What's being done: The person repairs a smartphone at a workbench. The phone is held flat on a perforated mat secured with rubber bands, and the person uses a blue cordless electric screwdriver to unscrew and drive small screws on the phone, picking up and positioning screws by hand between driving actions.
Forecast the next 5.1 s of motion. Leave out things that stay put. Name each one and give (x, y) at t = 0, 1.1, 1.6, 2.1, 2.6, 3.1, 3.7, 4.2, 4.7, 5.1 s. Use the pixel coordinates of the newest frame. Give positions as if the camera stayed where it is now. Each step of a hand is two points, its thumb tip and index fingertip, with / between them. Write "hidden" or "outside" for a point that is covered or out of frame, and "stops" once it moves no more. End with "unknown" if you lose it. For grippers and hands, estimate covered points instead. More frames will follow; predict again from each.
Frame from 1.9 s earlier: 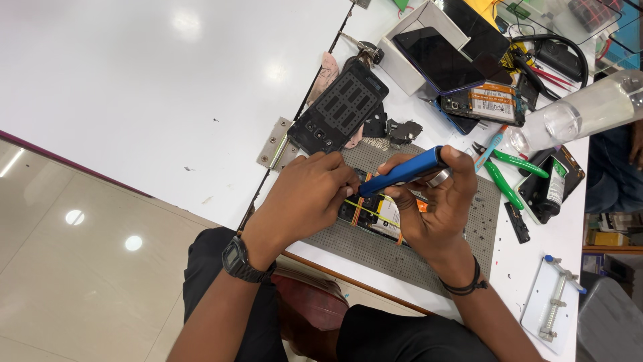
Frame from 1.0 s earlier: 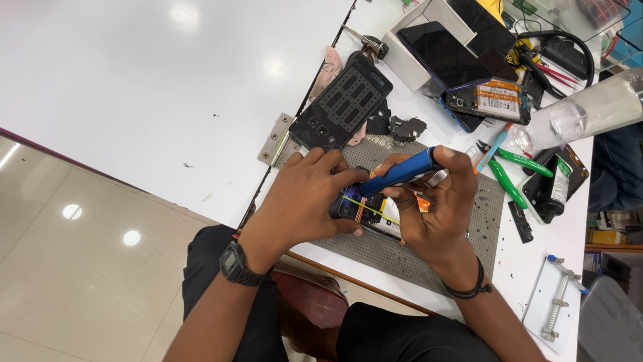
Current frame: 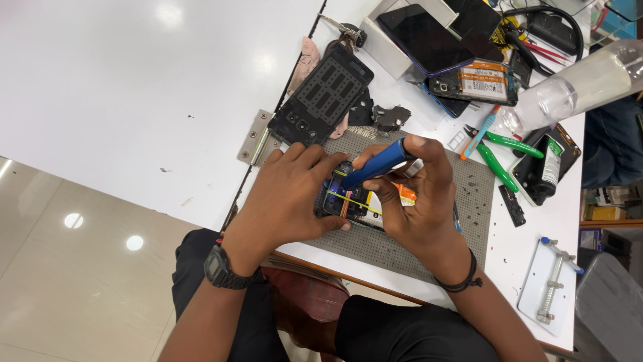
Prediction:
blue electric screwdriver: (380, 164) (508, 139) (515, 116) (471, 108) (464, 109) stops
left hand: (344, 233)/(344, 155) (340, 235)/(333, 172) (334, 235)/(327, 194) (341, 177)/(337, 161) (370, 138)/(372, 129) (372, 148)/(373, 140) (380, 141)/(380, 112) (365, 143)/(373, 112) (368, 153)/(377, 150) (355, 147)/(380, 159)
right hand: (369, 178)/(405, 138) (478, 154)/(598, 161) (477, 126)/(583, 114) (450, 115)/(517, 85) (445, 122)/(507, 85) (448, 125)/(508, 93) (447, 124)/(510, 89) (445, 125)/(507, 90) stops

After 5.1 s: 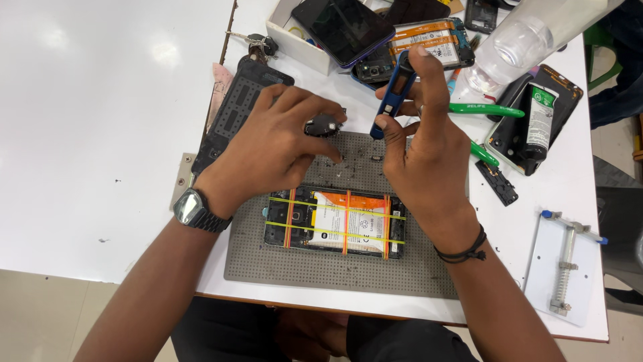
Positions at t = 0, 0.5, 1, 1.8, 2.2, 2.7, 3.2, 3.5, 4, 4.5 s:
blue electric screwdriver: (392, 96) (390, 96) (389, 96) (414, 91) (465, 122) (476, 118) (474, 114) (475, 115) (473, 114) (447, 136)
left hand: (302, 157)/(332, 163) (317, 162)/(327, 162) (332, 168)/(324, 164) (344, 144)/(336, 139) (332, 117)/(344, 119) (327, 112)/(342, 121) (331, 120)/(344, 130) (333, 119)/(344, 129) (335, 125)/(344, 134) (336, 160)/(338, 158)
right hand: (385, 114)/(423, 60) (382, 115)/(420, 62) (379, 116)/(418, 64) (388, 108)/(460, 70) (431, 134)/(564, 129) (431, 132)/(569, 141) (428, 131)/(572, 132) (429, 134)/(570, 132) (428, 137)/(566, 125) (405, 139)/(527, 128)

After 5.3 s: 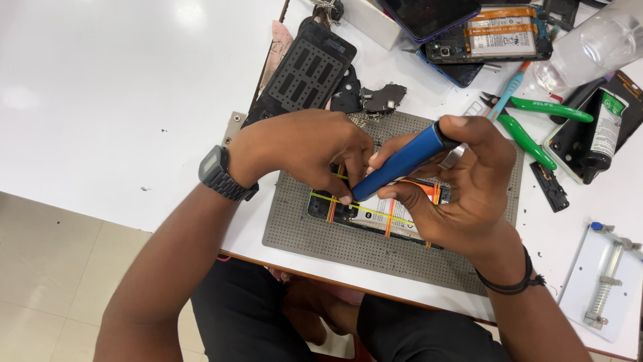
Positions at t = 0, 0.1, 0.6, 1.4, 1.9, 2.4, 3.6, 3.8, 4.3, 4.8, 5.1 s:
blue electric screwdriver: (402, 162) (401, 162) (396, 164) (375, 201) (370, 197) (376, 188) (383, 182) (383, 181) (384, 181) (505, 106) (481, 89)
left hand: (345, 204)/(353, 193) (345, 203)/(353, 192) (343, 200)/(350, 187) (345, 178)/(361, 160) (354, 176)/(363, 159) (352, 175)/(363, 160) (348, 184)/(356, 161) (348, 187)/(357, 162) (348, 184)/(355, 163) (368, 157)/(363, 141) (363, 119)/(358, 113)
right hand: (381, 190)/(435, 118) (380, 189)/(434, 121) (377, 190)/(426, 129) (359, 213)/(387, 183) (360, 207)/(382, 175) (369, 204)/(385, 158) (391, 195)/(421, 163) (384, 197)/(418, 159) (371, 204)/(420, 158) (474, 128)/(574, 97) (460, 102)/(539, 67)

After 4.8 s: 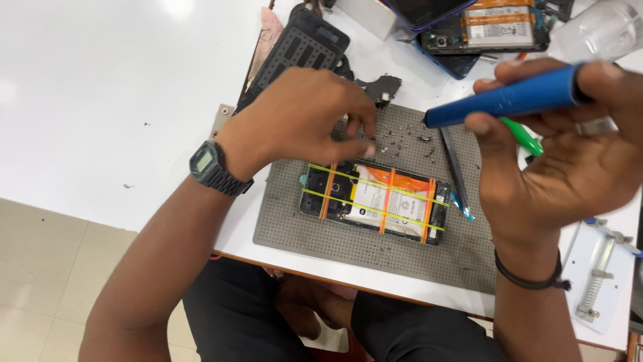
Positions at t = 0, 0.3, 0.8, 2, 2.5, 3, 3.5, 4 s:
blue electric screwdriver: (504, 99) (479, 81) (480, 71) (464, 75) (463, 75) (459, 75) stops
dark broken magnet piece: (382, 89) (382, 89) (382, 89) (374, 94) (367, 89) (366, 87) (365, 87) hidden
left hand: (362, 151)/(357, 135) (357, 111)/(352, 106) (352, 121)/(366, 84) (365, 72)/(356, 74) (375, 106)/(364, 73) (369, 101)/(369, 65) (384, 97)/(381, 77) (378, 91)/(381, 83)
right hand: (472, 121)/(577, 90) (457, 95)/(539, 58) (447, 81)/(537, 41) (433, 87)/(510, 40) (430, 88)/(513, 37) (423, 92)/(499, 42) (422, 93)/(497, 44) (420, 97)/(494, 46)

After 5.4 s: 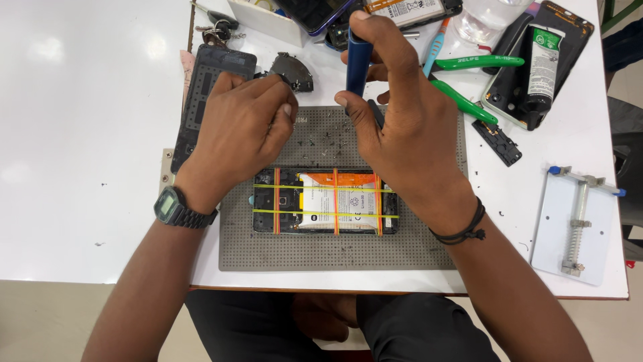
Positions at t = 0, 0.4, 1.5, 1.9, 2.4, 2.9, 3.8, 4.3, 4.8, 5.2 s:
left hand: (284, 108)/(283, 115) (299, 117)/(303, 115) (307, 104)/(285, 117) (315, 119)/(281, 136) (295, 107)/(288, 113) (298, 122)/(292, 121) (310, 113)/(286, 126) (299, 106)/(285, 111) (311, 121)/(291, 113) (311, 117)/(280, 131)
right hand: (334, 96)/(370, 36) (335, 98)/(370, 37) (335, 96)/(370, 37) (333, 97)/(367, 39) (338, 102)/(369, 43) (335, 104)/(364, 45) stops

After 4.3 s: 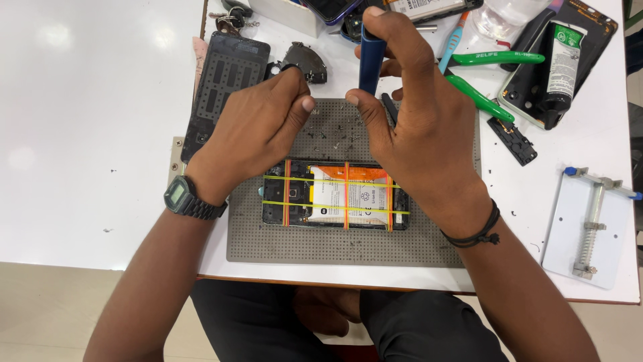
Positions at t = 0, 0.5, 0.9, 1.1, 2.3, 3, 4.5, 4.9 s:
blue electric screwdriver: (370, 62) (370, 63) (370, 63) (370, 64) (398, 131) (369, 134) (390, 128) (388, 130)
left hand: (311, 96)/(296, 101) (322, 112)/(302, 104) (322, 108)/(289, 122) (307, 94)/(298, 112) (318, 104)/(322, 112) (322, 111)/(318, 115) (332, 126)/(327, 118) (332, 119)/(329, 112)
right hand: (349, 98)/(384, 35) (345, 96)/(382, 34) (347, 96)/(383, 35) (351, 98)/(386, 34) (369, 123)/(383, 106) (342, 110)/(347, 108) (367, 127)/(353, 119) (363, 131)/(353, 118)

